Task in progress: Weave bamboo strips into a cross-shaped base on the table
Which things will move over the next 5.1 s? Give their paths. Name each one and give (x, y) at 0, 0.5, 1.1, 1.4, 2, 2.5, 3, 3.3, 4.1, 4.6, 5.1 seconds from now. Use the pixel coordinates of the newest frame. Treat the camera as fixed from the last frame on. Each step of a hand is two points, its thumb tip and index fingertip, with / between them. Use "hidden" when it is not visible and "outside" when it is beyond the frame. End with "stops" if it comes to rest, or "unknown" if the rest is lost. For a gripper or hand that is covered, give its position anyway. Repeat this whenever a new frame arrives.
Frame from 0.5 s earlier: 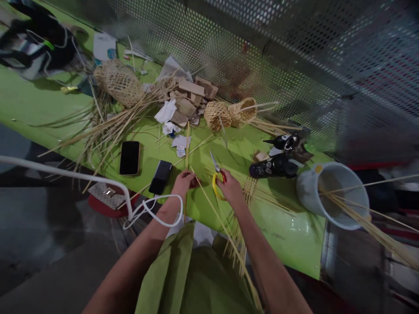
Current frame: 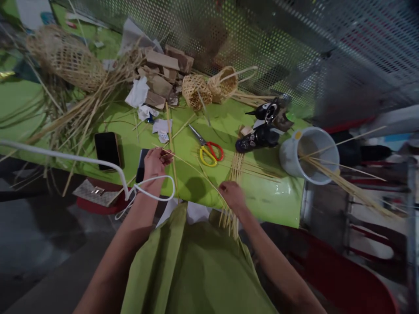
long thin bamboo strip: (202, 174) (209, 174) (235, 173) (248, 183) (247, 189) (304, 167) (278, 204) (272, 205) (268, 205) (281, 206) (282, 207)
right hand: (219, 187)/(219, 189) (254, 198)/(246, 198) (289, 207)/(279, 203) (294, 211)/(290, 206) (270, 209)/(262, 206) (293, 208)/(290, 205) (281, 207)/(280, 206) (276, 206)/(275, 206) (267, 207)/(266, 206) (265, 209)/(265, 210) (266, 212)/(266, 212)

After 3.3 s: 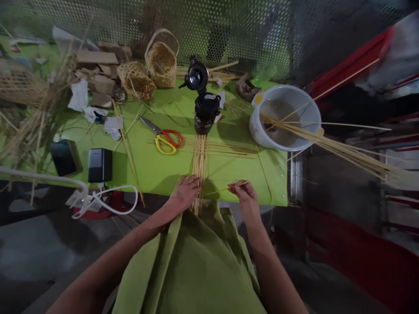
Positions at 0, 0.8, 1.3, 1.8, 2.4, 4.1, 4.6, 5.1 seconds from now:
long thin bamboo strip: (232, 187) (231, 187) (248, 186) (251, 187) (249, 188) hidden hidden (331, 212)
left hand: (195, 193)/(202, 191) (193, 197)/(200, 192) (193, 201)/(200, 195) (192, 205)/(201, 200) (195, 207)/(200, 201) (192, 201)/(199, 199) (193, 204)/(199, 200) (191, 205)/(198, 202)
right hand: (236, 187)/(237, 186) (229, 189)/(230, 188) (230, 192)/(232, 193) stops

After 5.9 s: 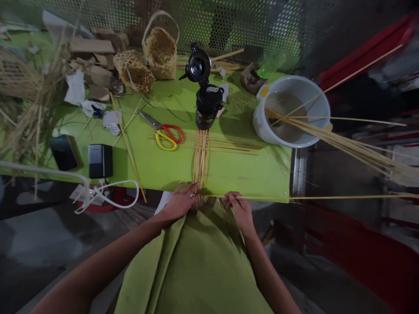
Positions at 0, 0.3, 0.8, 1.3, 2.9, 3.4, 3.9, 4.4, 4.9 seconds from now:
long thin bamboo strip: (308, 198) (246, 187) (194, 166) (192, 165) (303, 206) (272, 196) (260, 200) (238, 199) (226, 204)
left hand: (192, 200)/(201, 195) (194, 200)/(201, 195) (194, 200)/(202, 194) (194, 200)/(202, 193) (202, 197)/(201, 198) (203, 196)/(202, 199) unknown
right hand: (230, 195)/(226, 198) (229, 194)/(223, 192) (204, 197)/(202, 199) (205, 199)/(202, 200) (243, 189)/(232, 195) (231, 188)/(223, 194) (217, 188)/(210, 194) (203, 190)/(198, 187) (205, 188)/(201, 187)

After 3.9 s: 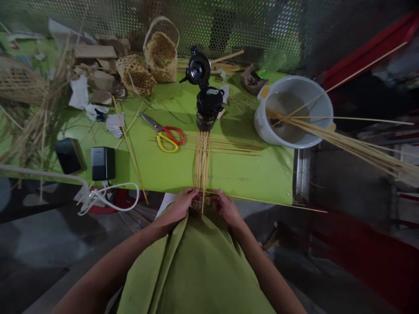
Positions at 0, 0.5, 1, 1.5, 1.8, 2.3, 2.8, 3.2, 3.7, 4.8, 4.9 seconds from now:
long thin bamboo strip: (262, 201) (240, 201) (228, 205) (227, 203) (228, 203) (226, 202) (223, 202) hidden hidden hidden hidden
right hand: (219, 190)/(211, 195) (204, 192)/(199, 189) (207, 190)/(202, 188) stops

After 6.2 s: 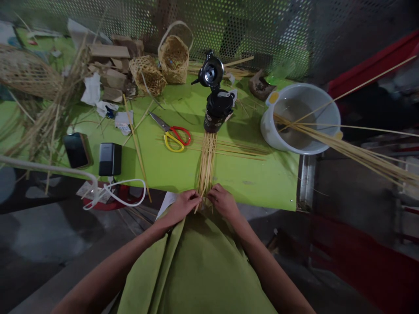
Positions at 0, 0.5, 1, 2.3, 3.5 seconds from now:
long thin bamboo strip: hidden hidden hidden (234, 189) (239, 197)
left hand: (201, 199)/(199, 204) (200, 190)/(201, 192) (199, 188)/(198, 189) (194, 182)/(194, 183) (196, 197)/(200, 193)
right hand: (209, 196)/(207, 198) (208, 194)/(207, 197) (215, 200)/(213, 193) (204, 184)/(199, 184) (208, 182)/(203, 182)

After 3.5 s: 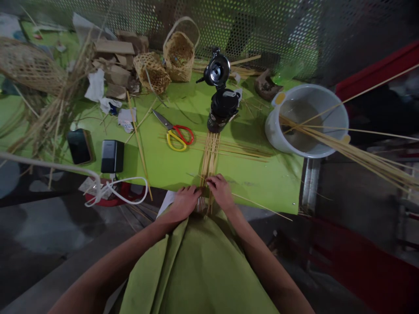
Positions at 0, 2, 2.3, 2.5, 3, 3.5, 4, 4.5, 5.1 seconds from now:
long thin bamboo strip: (241, 198) (244, 196) (244, 196) (244, 195) (238, 198) (229, 202) (231, 203) stops

